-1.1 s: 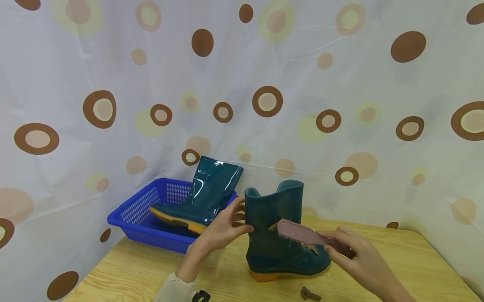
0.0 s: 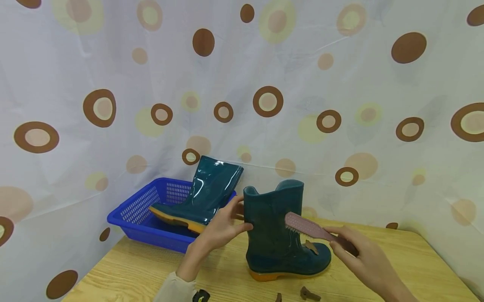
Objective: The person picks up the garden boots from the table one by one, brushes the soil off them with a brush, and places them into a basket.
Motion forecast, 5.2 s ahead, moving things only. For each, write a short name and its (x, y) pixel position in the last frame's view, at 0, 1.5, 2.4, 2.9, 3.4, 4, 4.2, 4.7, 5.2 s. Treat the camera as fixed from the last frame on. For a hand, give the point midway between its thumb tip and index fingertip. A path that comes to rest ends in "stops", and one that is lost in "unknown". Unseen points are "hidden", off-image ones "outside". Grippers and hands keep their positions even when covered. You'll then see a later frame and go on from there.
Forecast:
pink long-handled brush: (319, 232) (319, 243) (318, 252) (322, 253) (319, 249) (327, 253) (331, 251) (322, 253) (333, 253)
right hand: (329, 233) (326, 247) (328, 258) (333, 261) (329, 254) (335, 254) (338, 252) (329, 254) (338, 255)

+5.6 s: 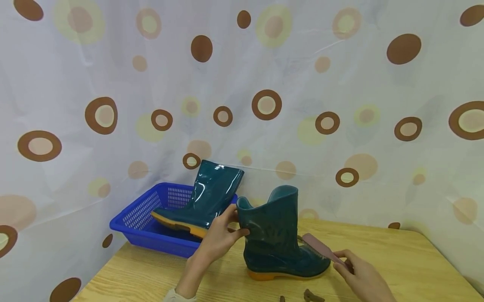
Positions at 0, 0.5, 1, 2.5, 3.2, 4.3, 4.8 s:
pink long-handled brush: (327, 253) (342, 255) (335, 258) (319, 223) (319, 227) (311, 233) (317, 230)
left hand: (254, 217) (254, 217) (254, 217) (253, 203) (294, 208) (286, 212) (289, 200)
right hand: (333, 254) (347, 257) (342, 263) (321, 223) (322, 225) (317, 234) (324, 231)

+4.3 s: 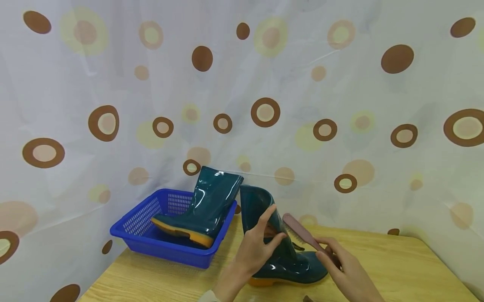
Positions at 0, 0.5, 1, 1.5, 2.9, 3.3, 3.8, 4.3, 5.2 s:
dark teal rubber boot with yellow sole: (275, 243) (275, 242) (294, 243) (278, 231) (280, 239) stops
pink long-handled brush: (310, 239) (316, 236) (323, 233) (322, 233) (316, 231) (314, 229) (316, 222) (309, 228) (308, 239)
left hand: (285, 218) (287, 207) (284, 190) (274, 187) (267, 206) (264, 208) stops
right hand: (316, 240) (322, 237) (329, 235) (328, 233) (323, 232) (323, 230) (322, 224) (315, 229) (314, 238)

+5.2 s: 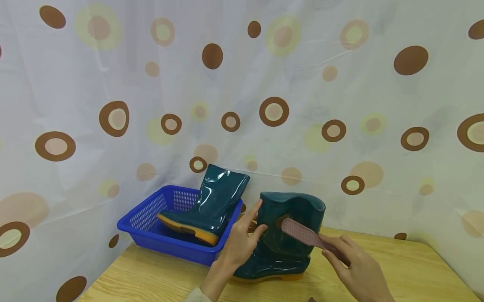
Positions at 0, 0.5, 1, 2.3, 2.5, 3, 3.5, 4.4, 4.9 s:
pink long-handled brush: (315, 240) (317, 231) (314, 237) (315, 235) (315, 242) (317, 229) (314, 240) (315, 238) (320, 232)

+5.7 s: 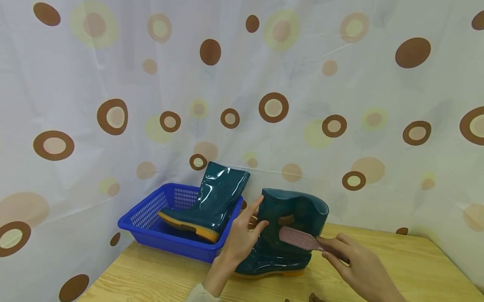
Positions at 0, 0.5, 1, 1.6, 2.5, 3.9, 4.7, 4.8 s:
pink long-handled brush: (315, 243) (316, 235) (316, 236) (317, 244) (320, 238) (318, 242) (316, 261) (318, 251)
right hand: (322, 244) (323, 237) (325, 240) (324, 245) (326, 239) (326, 242) (324, 260) (325, 252)

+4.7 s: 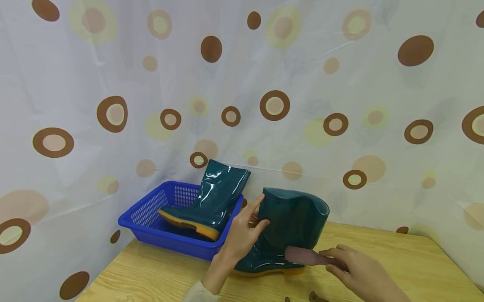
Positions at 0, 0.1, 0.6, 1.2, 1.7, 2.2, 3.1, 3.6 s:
dark teal rubber boot with yellow sole: (284, 234) (283, 234) (287, 233) (287, 232) (288, 233) (289, 232) (294, 211) (284, 197)
pink long-handled brush: (317, 259) (319, 250) (331, 227) (334, 225) (334, 225) (334, 226) (342, 221) (345, 220)
left hand: (272, 205) (271, 205) (272, 207) (271, 215) (271, 214) (271, 210) (276, 189) (268, 175)
right hand: (324, 258) (326, 250) (339, 230) (343, 229) (342, 229) (343, 229) (350, 225) (353, 223)

